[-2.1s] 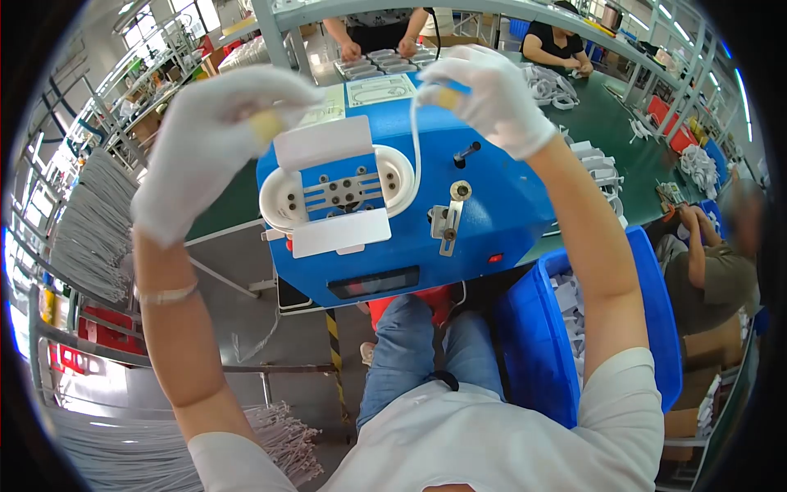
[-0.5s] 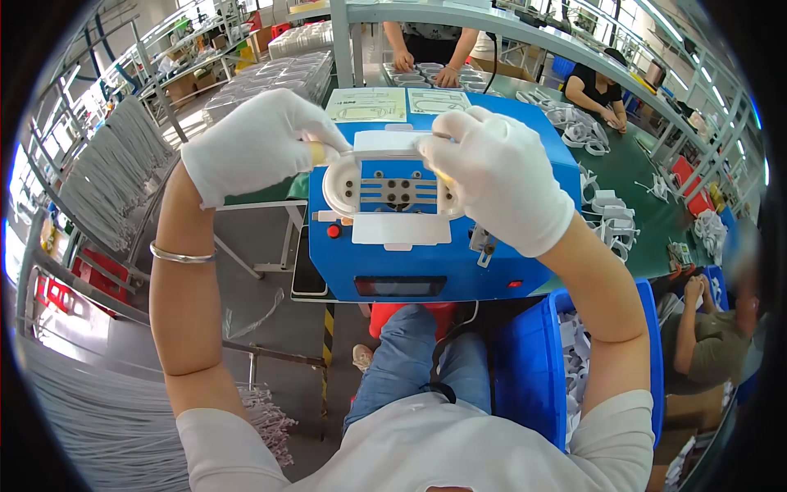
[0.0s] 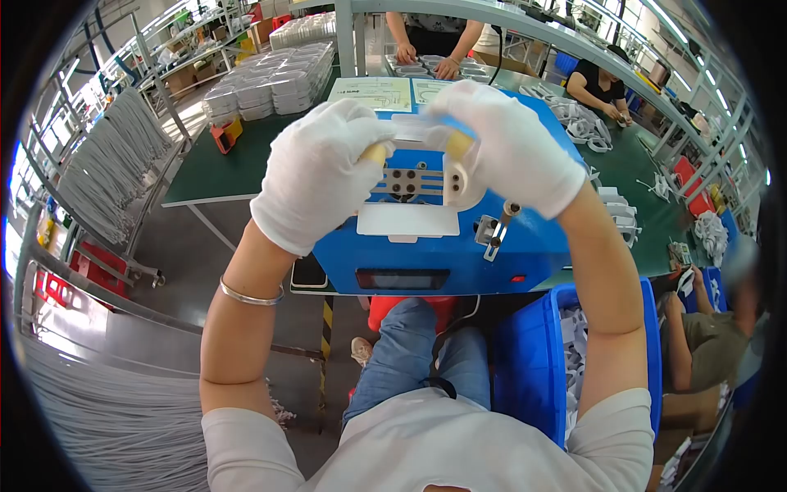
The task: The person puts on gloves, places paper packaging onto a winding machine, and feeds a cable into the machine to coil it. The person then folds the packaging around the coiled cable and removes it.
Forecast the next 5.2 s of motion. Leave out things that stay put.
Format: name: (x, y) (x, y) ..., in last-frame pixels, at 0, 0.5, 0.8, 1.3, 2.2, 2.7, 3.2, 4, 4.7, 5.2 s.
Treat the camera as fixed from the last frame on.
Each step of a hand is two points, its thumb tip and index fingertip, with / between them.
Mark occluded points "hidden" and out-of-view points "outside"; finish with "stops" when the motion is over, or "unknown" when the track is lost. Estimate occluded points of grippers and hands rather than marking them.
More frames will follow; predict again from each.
white paper packaging sleeve: (409, 178) (404, 181) (403, 180) (404, 182) (405, 184) (605, 184) hidden hidden hidden hidden
white cable: (472, 184) (463, 198) (465, 201) (477, 191) (372, 139) (611, 196) hidden hidden hidden hidden
white paper packaging sleeve: hidden hidden hidden hidden hidden hidden hidden (612, 306) (482, 249) (402, 170)
left hand: (380, 151)/(384, 139) (379, 159)/(379, 125) (379, 153)/(377, 118) (378, 152)/(374, 137) (400, 249)/(411, 220) (401, 293)/(377, 230) (409, 281)/(389, 240) (539, 296)/(531, 281) (384, 208)/(393, 184) (312, 170)/(317, 136)
right hand: (436, 146)/(443, 116) (426, 141)/(411, 139) (427, 142)/(411, 128) (403, 148)/(410, 141) (445, 155)/(427, 133) (615, 184)/(612, 189) (565, 319)/(563, 313) (621, 325)/(617, 315) (577, 254)/(581, 202) (486, 178)/(496, 137)

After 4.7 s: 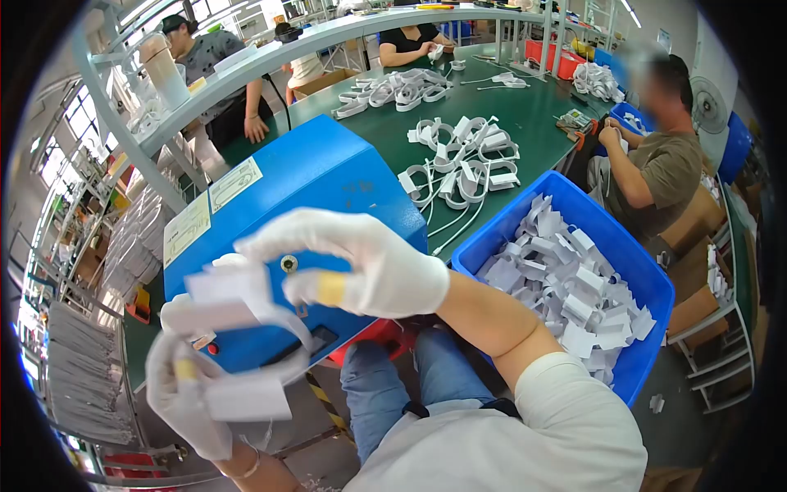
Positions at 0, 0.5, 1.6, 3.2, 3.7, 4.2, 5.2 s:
white paper packaging sleeve: (243, 338) (192, 305) (203, 306) stops
white cable: hidden hidden hidden (245, 456) (351, 424) (357, 378) (283, 398)
left hand: (184, 347)/(182, 327) (155, 339)/(145, 315) (213, 352)/(233, 336) (353, 390)/(352, 380) (278, 464)/(282, 470) (222, 454)/(239, 459) (175, 345)/(178, 343)
right hand: (293, 301)/(257, 260) (228, 276)/(206, 248) (186, 263)/(183, 254) (278, 471)/(247, 446) (395, 359)/(395, 380) (443, 328)/(439, 334) (382, 279)/(382, 279)

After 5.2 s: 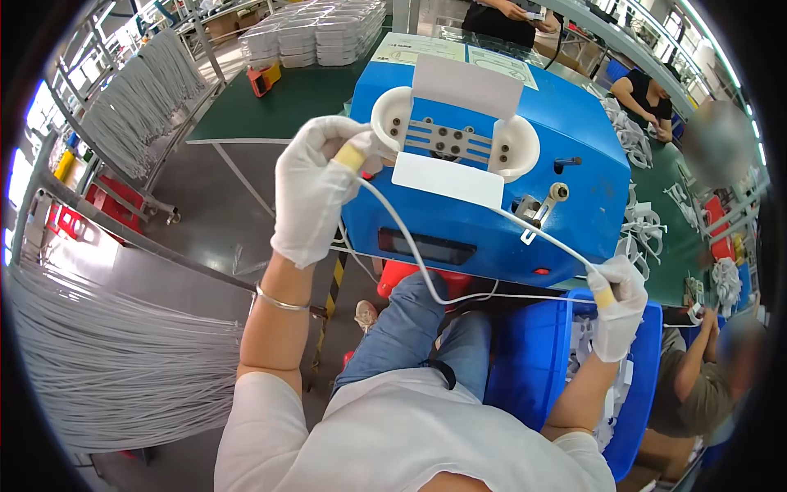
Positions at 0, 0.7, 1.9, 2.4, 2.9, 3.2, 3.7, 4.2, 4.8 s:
white cable: (443, 299) (499, 317) (611, 219) (586, 203) (581, 192) (546, 178) (531, 157) (389, 111) (516, 169)
left hand: (364, 135)/(363, 136) (381, 148)/(371, 140) (462, 349)/(464, 336) (429, 345)/(433, 333) (480, 340)/(493, 325) (437, 305)/(454, 275) (460, 57)/(485, 64) (392, 95)/(412, 88) (421, 84)/(429, 49)
right hand: (589, 276)/(591, 276) (648, 201)/(644, 201) (648, 244)/(645, 253) (622, 228)/(618, 238) (617, 219)/(611, 230) (601, 182)/(599, 185) (513, 47)/(506, 33) (509, 127)/(509, 112) (480, 97)/(473, 95)

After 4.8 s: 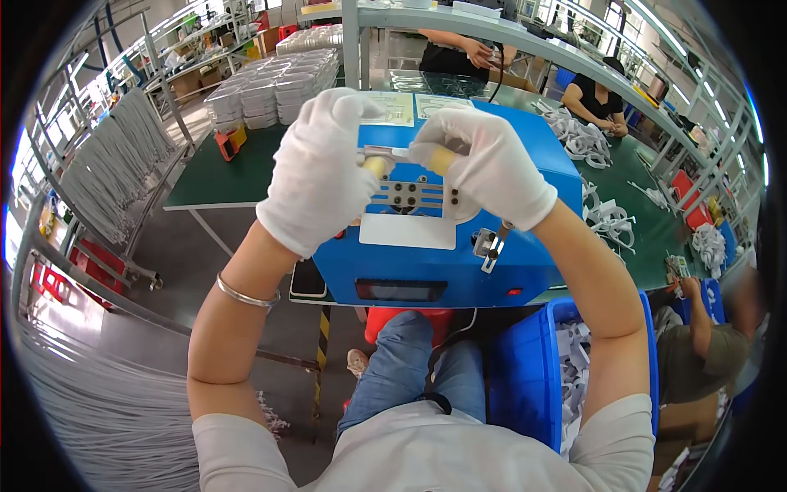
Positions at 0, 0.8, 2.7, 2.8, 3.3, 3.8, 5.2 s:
white paper packaging sleeve: hidden hidden hidden hidden (602, 321) (548, 279) (400, 188)
left hand: (371, 150)/(374, 118) (378, 162)/(377, 153) (398, 382)/(388, 329) (422, 386)/(416, 333) (471, 398)/(491, 373) (542, 354)/(535, 321) (382, 236)/(394, 237)
right hand: (423, 153)/(418, 152) (404, 155)/(412, 147) (587, 331)/(592, 322) (585, 335)/(592, 327) (611, 355)/(613, 353) (525, 359)/(536, 352) (440, 157)/(437, 145)

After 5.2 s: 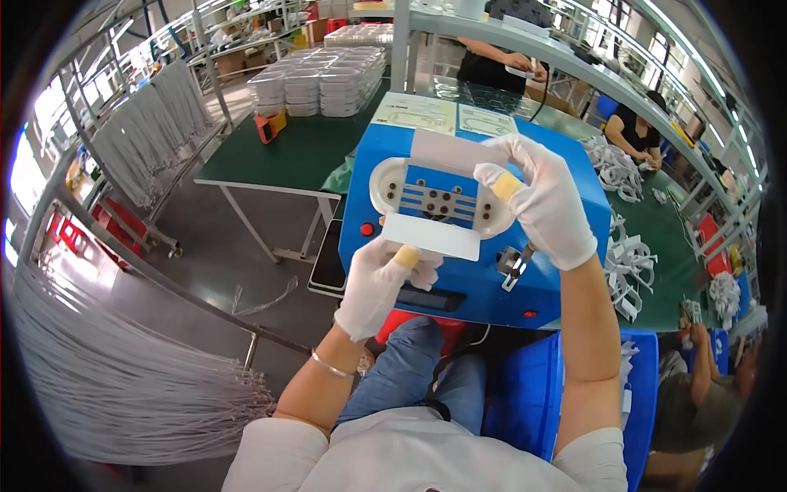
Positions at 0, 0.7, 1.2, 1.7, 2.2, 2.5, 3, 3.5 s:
white cable: hidden hidden (51, 320) (167, 252) (473, 365) (467, 358) (475, 338) (472, 321)
left hand: (412, 241)/(424, 244) (122, 278)/(99, 286) (58, 292)/(44, 305) (250, 343)/(266, 323) (378, 391)/(365, 386) (261, 336)/(279, 352) (385, 268)/(393, 283) (361, 209)/(362, 210)
right hand: (480, 172)/(478, 159) (514, 318)/(503, 299) (453, 339)/(444, 334) (402, 346)/(397, 316) (576, 336)/(543, 321) (611, 330)/(595, 315) (543, 348)/(542, 349) (605, 333)/(601, 335)

